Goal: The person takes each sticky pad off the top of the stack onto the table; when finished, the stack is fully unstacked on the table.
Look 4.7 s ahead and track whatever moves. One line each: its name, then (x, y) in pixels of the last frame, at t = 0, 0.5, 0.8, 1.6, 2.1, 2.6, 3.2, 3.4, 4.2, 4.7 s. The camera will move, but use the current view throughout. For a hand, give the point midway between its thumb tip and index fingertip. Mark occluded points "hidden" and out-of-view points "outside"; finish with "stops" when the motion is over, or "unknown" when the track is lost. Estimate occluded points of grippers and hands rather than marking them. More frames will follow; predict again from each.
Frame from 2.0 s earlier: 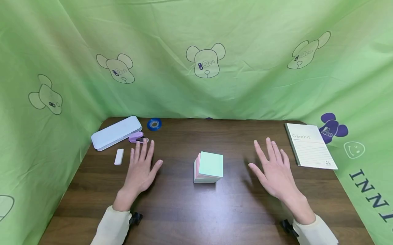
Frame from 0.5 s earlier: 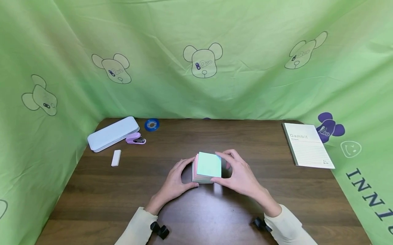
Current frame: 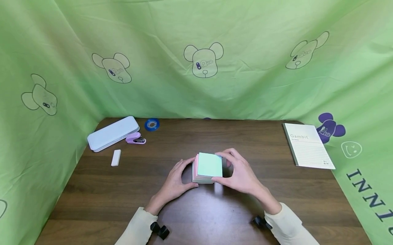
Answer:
green sticky pad: (210, 165) (225, 140) (228, 137) (228, 132) stops
pink sticky pad: hidden (208, 166) (208, 166) (208, 166) (208, 166) (208, 166) (208, 166) (208, 166) (211, 164) (237, 142)
right hand: (217, 168) (232, 143) (235, 138) (236, 132) (234, 131) (236, 133) (228, 151) (221, 161) (215, 167) (242, 146)

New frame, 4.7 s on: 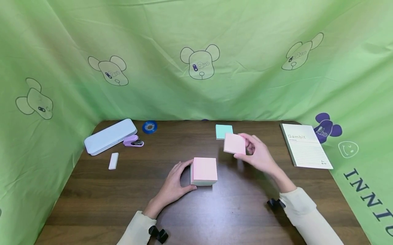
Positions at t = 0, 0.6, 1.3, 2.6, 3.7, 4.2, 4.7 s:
pink sticky pad: (235, 144) (249, 142) (244, 133) stops
right hand: (240, 147) (255, 143) (251, 134) (243, 144) (210, 171) (209, 172) (213, 168)

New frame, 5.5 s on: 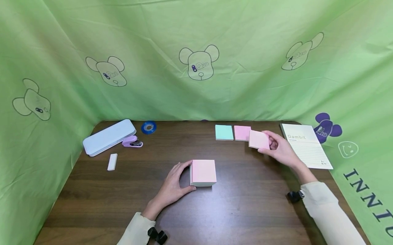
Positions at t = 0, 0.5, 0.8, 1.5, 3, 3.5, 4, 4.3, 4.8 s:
pink sticky pad: (204, 171) (204, 171) (204, 171) (204, 171) (204, 171) (204, 170) (209, 168) (221, 158) (232, 151)
right hand: (264, 143) (272, 141) (270, 139) (269, 135) (215, 170) (209, 174) (215, 171) (226, 162) (238, 154)

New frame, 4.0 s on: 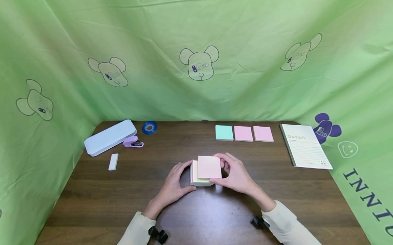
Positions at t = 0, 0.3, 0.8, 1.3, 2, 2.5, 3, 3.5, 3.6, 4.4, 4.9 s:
pink sticky pad: (209, 167) (221, 158) (232, 151) (228, 154) (227, 151) stops
pale yellow sticky pad: (196, 173) (196, 173) (196, 173) (196, 173) (196, 173) (196, 173) (196, 173) (204, 171) (204, 171) (216, 165) (239, 158)
right hand: (215, 170) (226, 161) (238, 153) (234, 155) (234, 152) (233, 152) (218, 164) (210, 175) (210, 175) (222, 169) (245, 161)

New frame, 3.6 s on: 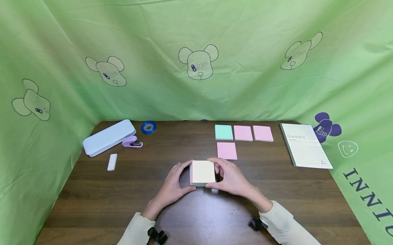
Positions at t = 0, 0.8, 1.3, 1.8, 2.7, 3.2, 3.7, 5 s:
pale yellow sticky pad: (204, 171) (216, 165) (239, 158) (250, 155) (247, 151) stops
right hand: (210, 175) (221, 169) (244, 161) (256, 156) (254, 152) (252, 152) (230, 163) (209, 176)

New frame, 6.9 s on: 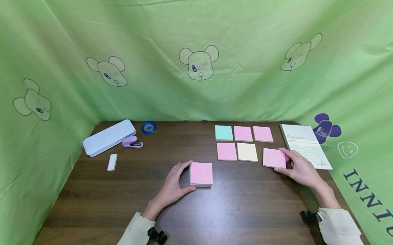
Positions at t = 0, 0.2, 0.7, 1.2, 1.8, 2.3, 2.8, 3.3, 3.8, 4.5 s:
pink sticky pad: (201, 173) (201, 173) (201, 173) (201, 173) (201, 173) (201, 173) (201, 173) (203, 173) (220, 172) (230, 175)
right hand: (282, 160) (279, 160) (277, 156) (277, 154) (249, 162) (224, 170) (207, 175) (206, 176) (225, 175) (235, 176)

